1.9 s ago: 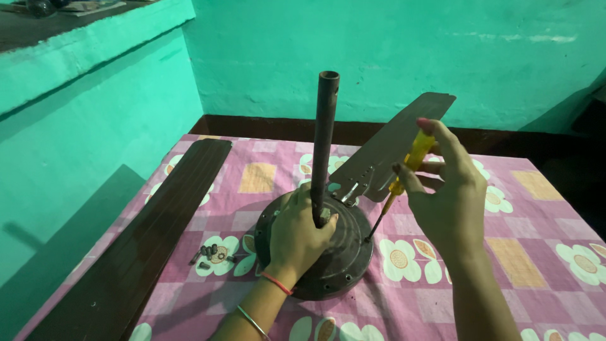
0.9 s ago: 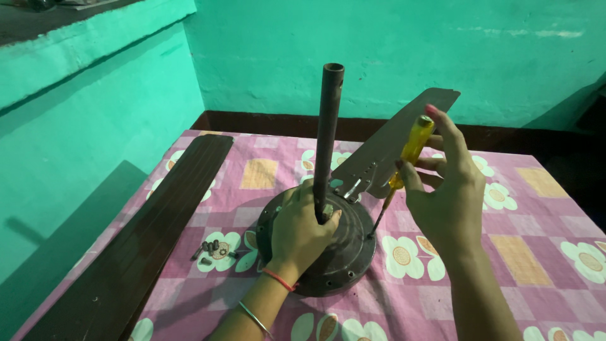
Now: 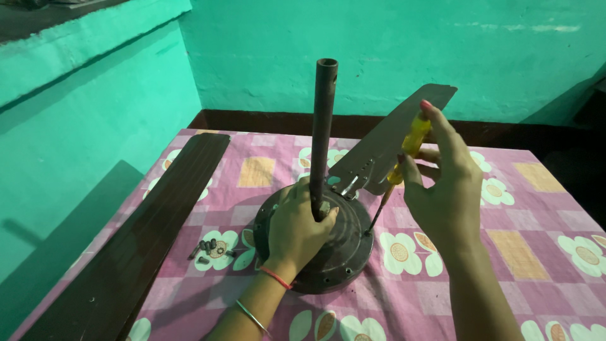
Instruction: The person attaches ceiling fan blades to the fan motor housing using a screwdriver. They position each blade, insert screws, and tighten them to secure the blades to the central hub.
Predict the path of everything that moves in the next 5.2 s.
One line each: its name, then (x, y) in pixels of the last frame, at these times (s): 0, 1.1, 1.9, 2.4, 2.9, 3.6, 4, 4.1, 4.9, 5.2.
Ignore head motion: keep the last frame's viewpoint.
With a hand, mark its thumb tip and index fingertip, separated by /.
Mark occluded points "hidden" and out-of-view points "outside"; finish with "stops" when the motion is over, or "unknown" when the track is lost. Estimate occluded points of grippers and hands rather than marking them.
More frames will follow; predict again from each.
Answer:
yellow-handled screwdriver: (397, 173) (399, 173) (395, 171) (396, 168) (398, 161) (399, 161) (398, 161) (398, 166) stops
small dark screw: (367, 232) (368, 234) (369, 232) (371, 227) (371, 222) (374, 216) (371, 219) (371, 227) (367, 234) (370, 235)
left hand: (336, 209)/(318, 185) (336, 209)/(318, 187) (334, 206)/(316, 186) (334, 205)/(316, 183) (333, 203)/(316, 182) (334, 202)/(311, 179) (332, 202)/(313, 181) (333, 203)/(314, 179) (335, 213)/(305, 161) (337, 213)/(307, 159)
right hand: (403, 157)/(423, 103) (390, 160)/(426, 107) (399, 161)/(428, 99) (392, 162)/(424, 101) (389, 161)/(422, 105) (388, 166)/(425, 105) (389, 165)/(428, 104) (394, 167)/(434, 107) (401, 165)/(449, 103) (383, 160)/(426, 106)

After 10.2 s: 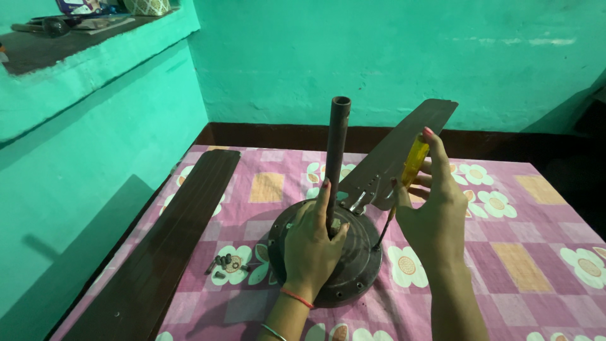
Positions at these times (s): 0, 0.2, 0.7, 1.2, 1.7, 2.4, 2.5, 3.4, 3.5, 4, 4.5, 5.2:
right hand: (397, 183)/(431, 129) (397, 183)/(431, 128) (408, 179)/(434, 128) (400, 179)/(428, 129) (393, 178)/(424, 132) (397, 181)/(431, 127) (392, 181)/(432, 131) (391, 180)/(428, 129) (398, 180)/(436, 124) (400, 181)/(429, 126) (385, 181)/(416, 135) (400, 181)/(430, 125)

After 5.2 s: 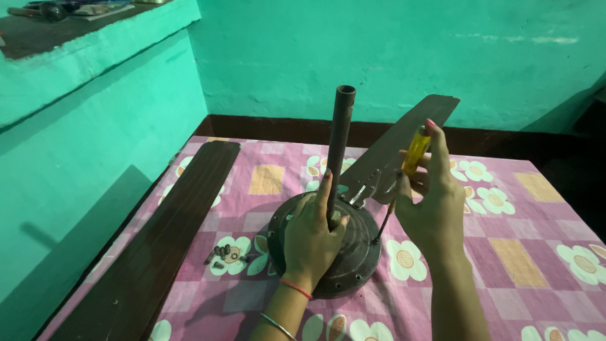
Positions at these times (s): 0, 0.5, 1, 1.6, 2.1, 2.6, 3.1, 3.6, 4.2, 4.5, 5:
yellow-handled screwdriver: (402, 180) (402, 181) (401, 181) (399, 177) (398, 179) (399, 180) (400, 181) (435, 194) (424, 256) (426, 257) (429, 259)
small dark screw: (376, 241) (375, 241) (376, 239) (375, 238) (376, 240) (377, 239) (376, 240) (377, 239) (377, 239) (374, 240) (376, 211)
left hand: (346, 219)/(327, 172) (346, 217)/(326, 172) (347, 218)/(326, 171) (346, 218)/(325, 170) (347, 219)/(325, 171) (348, 219)/(326, 171) (348, 219)/(326, 171) (346, 217)/(325, 171) (345, 217)/(327, 174) (353, 216)/(346, 189) (361, 219)/(354, 216)
right hand: (402, 175)/(435, 118) (394, 175)/(430, 123) (389, 172)/(426, 123) (399, 176)/(432, 118) (397, 180)/(431, 118) (394, 177)/(428, 119) (391, 176)/(428, 124) (427, 194)/(442, 146) (389, 240)/(389, 233) (382, 244)/(379, 237) (383, 218)/(380, 210)

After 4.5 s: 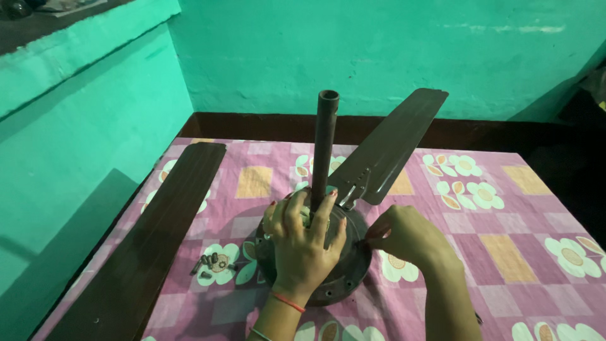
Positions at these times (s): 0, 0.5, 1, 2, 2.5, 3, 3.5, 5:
small dark screw: (365, 241) (365, 212) (345, 213) (213, 209) hidden hidden hidden hidden
left hand: (341, 219)/(333, 192) (349, 221)/(343, 218) (342, 229)/(339, 222) (216, 213)/(213, 209) (208, 234)/(214, 225) (214, 225)/(212, 221) (273, 199)/(256, 185) (241, 203)/(226, 192)
right hand: (372, 244)/(370, 236) (372, 218)/(370, 210) (355, 217)/(350, 207) (222, 213)/(218, 201) (224, 239)/(224, 235) (223, 244)/(227, 240) (351, 246)/(346, 235) (280, 264)/(277, 254)

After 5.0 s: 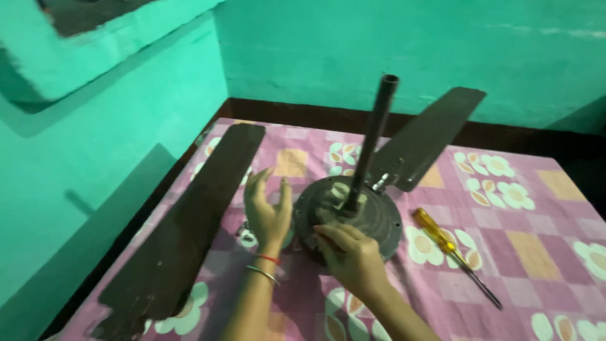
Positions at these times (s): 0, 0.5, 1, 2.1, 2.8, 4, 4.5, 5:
yellow-handled screwdriver: (452, 251) (452, 251) (452, 251) (452, 251) (452, 251) (474, 199) (447, 165) (439, 165)
left hand: (287, 181)/(273, 170) (248, 197)/(247, 198) (238, 194)/(246, 196) (352, 225)/(328, 198) (328, 220)/(332, 202) (374, 209)/(352, 169) (362, 212)/(347, 160) (362, 211)/(347, 159)
right hand: (321, 238)/(320, 228) (263, 229)/(263, 223) (267, 226)/(266, 224) (407, 228)/(405, 214) (395, 233)/(393, 220) (478, 200)/(523, 139) (439, 163)/(498, 123) (429, 164)/(486, 126)

